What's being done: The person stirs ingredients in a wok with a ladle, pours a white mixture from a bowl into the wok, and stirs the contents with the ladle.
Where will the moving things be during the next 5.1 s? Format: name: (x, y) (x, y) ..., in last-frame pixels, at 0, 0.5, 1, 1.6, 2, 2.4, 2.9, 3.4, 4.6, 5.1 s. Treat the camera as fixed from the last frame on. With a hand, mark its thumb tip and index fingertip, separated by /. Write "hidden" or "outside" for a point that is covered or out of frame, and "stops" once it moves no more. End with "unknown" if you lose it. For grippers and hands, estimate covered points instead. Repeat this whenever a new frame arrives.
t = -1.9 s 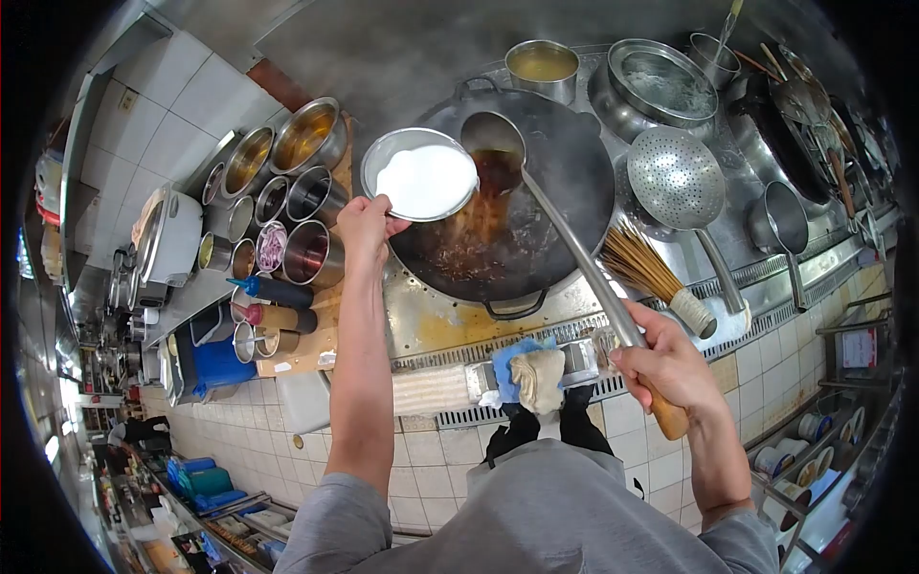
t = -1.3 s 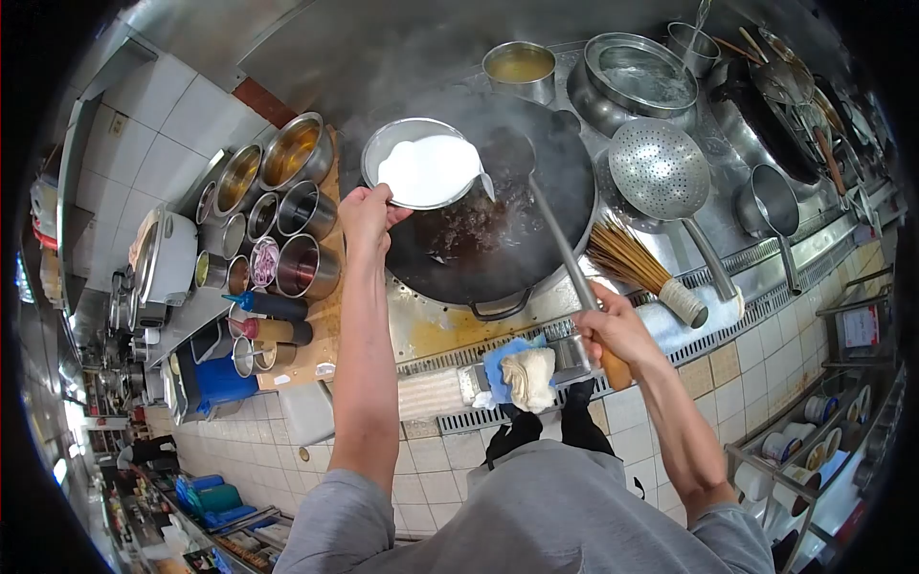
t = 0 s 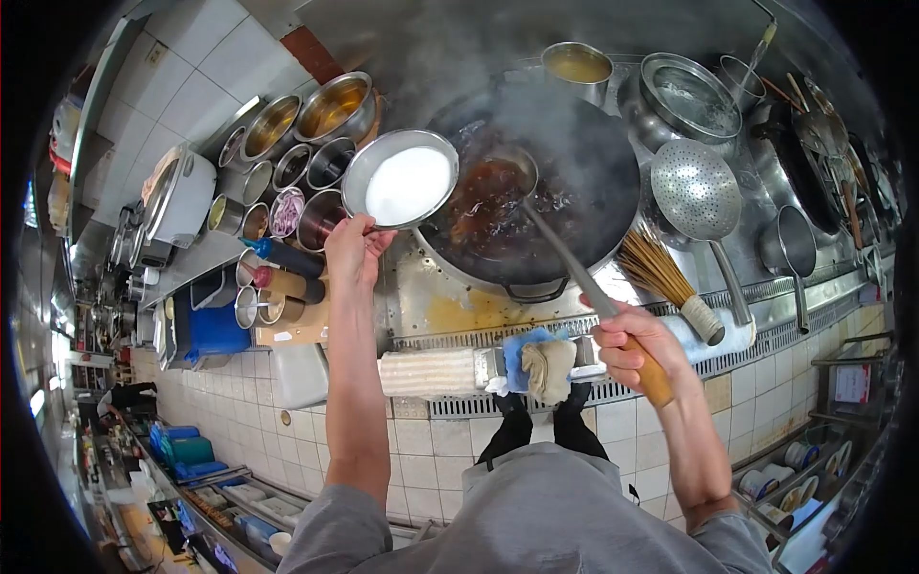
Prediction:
steel bowl of white mixture: (401, 179) (383, 203) (403, 198) (412, 197) (417, 192) (430, 184) (445, 169) (450, 161) (452, 148) (442, 134)
long steel ladle with wooden handle: (566, 255) (584, 233) (628, 241) (601, 277) (618, 217) (581, 273) (578, 288) (577, 286) (587, 235) (586, 235)
left hand: (369, 216)/(367, 218) (353, 243)/(354, 242) (370, 234)/(369, 238) (378, 232)/(377, 236) (383, 225)/(381, 231) (397, 213)/(394, 217) (411, 197)/(409, 203) (418, 186)/(414, 192) (418, 169)/(416, 176) (407, 159)/(404, 162)
right hand: (610, 320)/(591, 300) (598, 305)/(593, 276) (634, 331)/(632, 291) (638, 350)/(619, 328) (640, 344)/(645, 294) (616, 355)/(595, 338) (610, 361)/(592, 341) (608, 363)/(595, 344) (614, 332)/(606, 310) (619, 320)/(605, 302)

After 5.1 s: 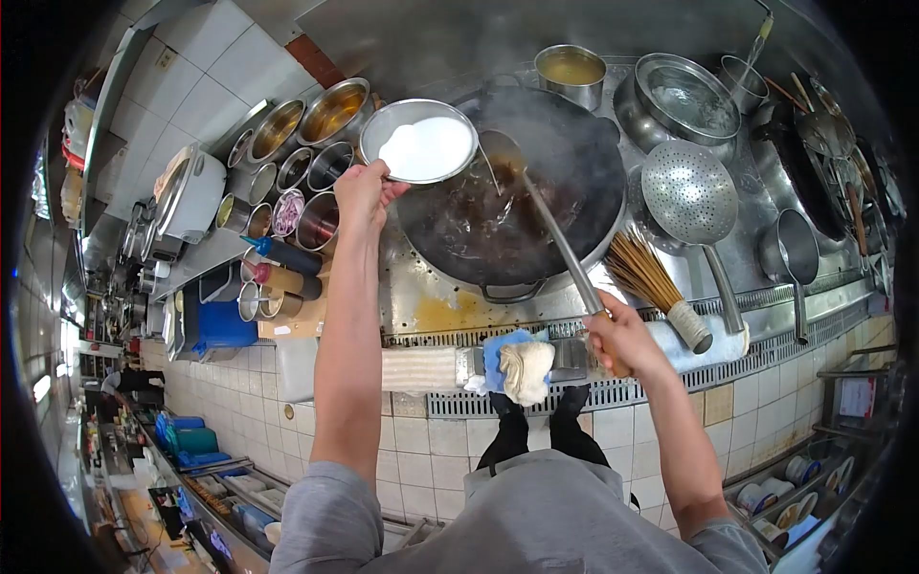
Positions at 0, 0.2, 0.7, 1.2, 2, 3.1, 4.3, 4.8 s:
steel bowl of white mixture: (418, 141) (410, 138) (409, 135) (419, 141) (417, 133) (391, 138) (335, 264) (326, 301)
long steel ladle with wooden handle: (557, 237) (562, 271) (574, 274) (576, 284) (579, 247) (557, 303) (547, 248) (544, 247)
left hand: (385, 165)/(382, 167) (375, 162)/(373, 164) (374, 161)/(371, 163) (382, 163)/(380, 168) (379, 158)/(377, 161) (354, 163)/(352, 166) (322, 301)/(321, 301) (326, 329)/(324, 331)
right hand: (588, 323)/(577, 305) (576, 348)/(576, 323) (586, 357)/(582, 331) (595, 365)/(593, 340) (590, 345)/(585, 327) (573, 374)/(569, 348) (561, 344)/(570, 310) (551, 344)/(566, 307)

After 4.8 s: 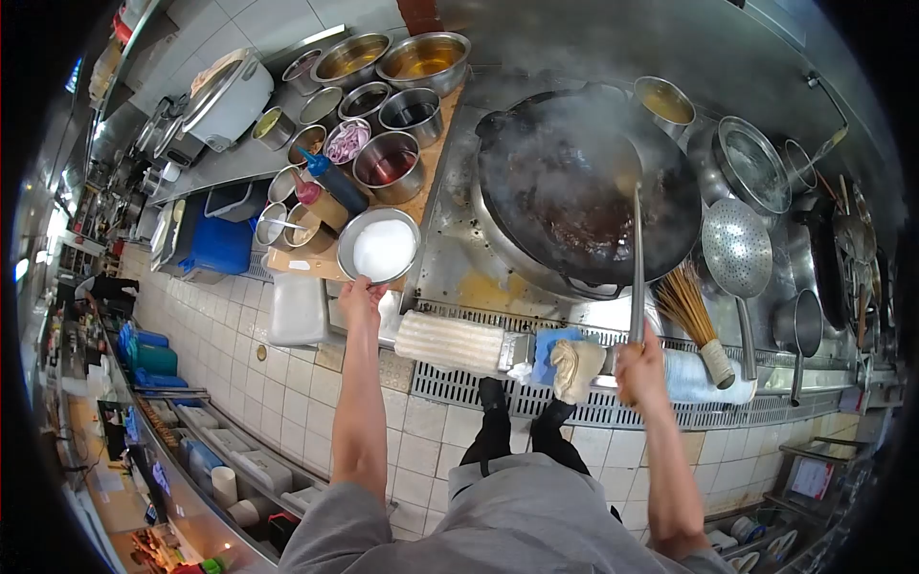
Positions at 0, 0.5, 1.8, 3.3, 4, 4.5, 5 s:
long steel ladle with wooden handle: (638, 257) (645, 257) (685, 270) (632, 257) (629, 244) stops
small steel saucepan scoop: (801, 329) (801, 329) (801, 329) (801, 329) (801, 329) (814, 336) (817, 341)
left hand: (366, 276)/(363, 278) (368, 303)/(374, 309) (425, 427)/(421, 425) (407, 437)/(405, 438) (767, 238)/(772, 237) (752, 183)/(749, 173) (763, 194)/(761, 190)
right hand: (624, 348)/(639, 317) (630, 351)/(644, 319) (714, 395)/(708, 347) (651, 357)/(665, 320) (815, 391)/(828, 383) (808, 382)/(807, 377) (821, 393)/(824, 393)

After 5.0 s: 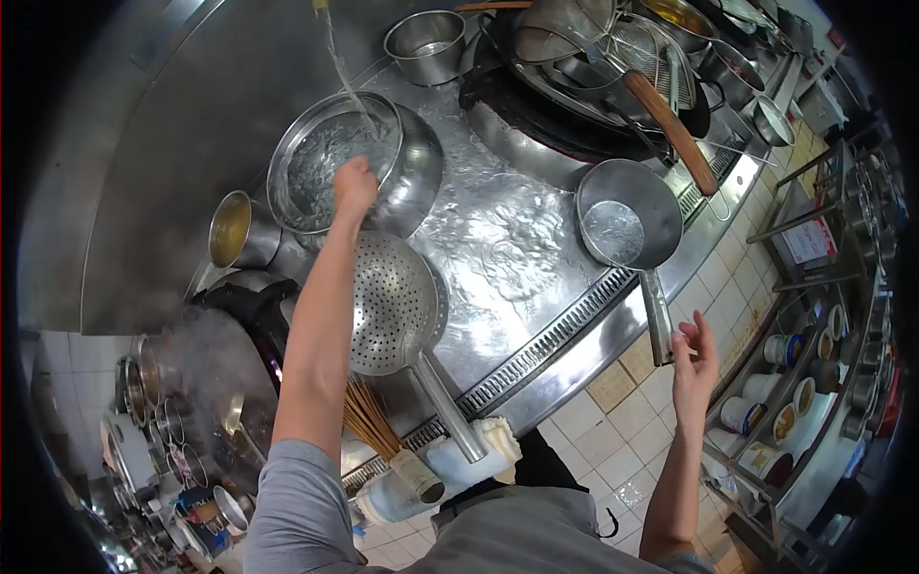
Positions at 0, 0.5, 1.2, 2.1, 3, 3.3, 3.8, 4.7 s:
long steel ladle with wooden handle: (254, 449) (254, 449) (254, 449) (270, 486) (208, 466) (262, 458) (256, 499) (156, 411)
left hand: (361, 177)/(360, 172) (418, 206)/(409, 182) outside outside outside outside outside outside
right hand: (676, 337)/(692, 313) (685, 375)/(706, 345) (334, 566)/(306, 545) (284, 530)/(287, 526) (301, 563)/(266, 516) (317, 524)/(295, 490) (304, 551)/(292, 528) (159, 444)/(160, 444)

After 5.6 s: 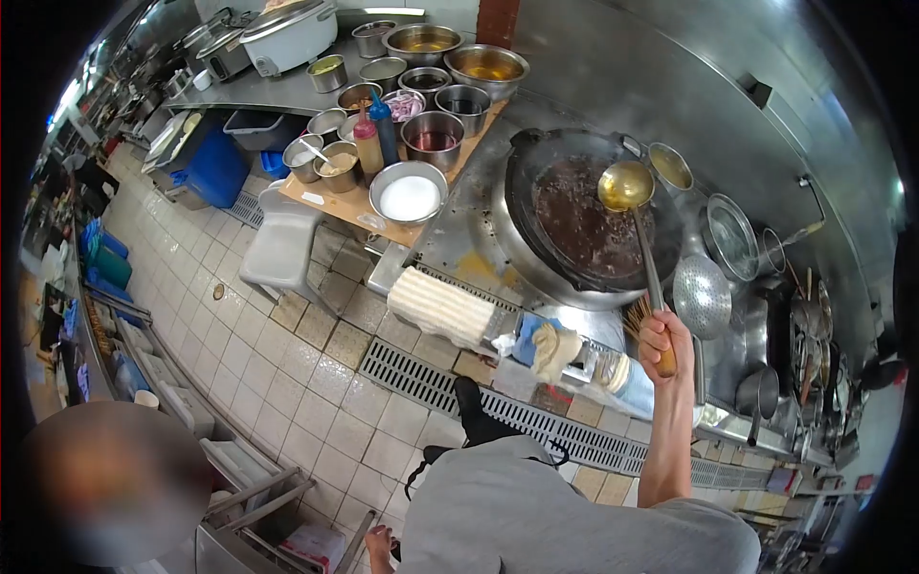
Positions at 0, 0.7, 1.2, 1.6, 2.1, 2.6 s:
left hand: (386, 528)/(383, 524) (371, 491)/(365, 486) (333, 492)/(328, 490) (319, 506)/(319, 507) (180, 434)/(178, 432) (117, 393)/(115, 393)
right hand: (662, 308)/(654, 293) (641, 326)/(651, 306) (412, 256)/(410, 227) (326, 316)/(323, 303) (367, 325)/(367, 326) (197, 270)/(199, 262)

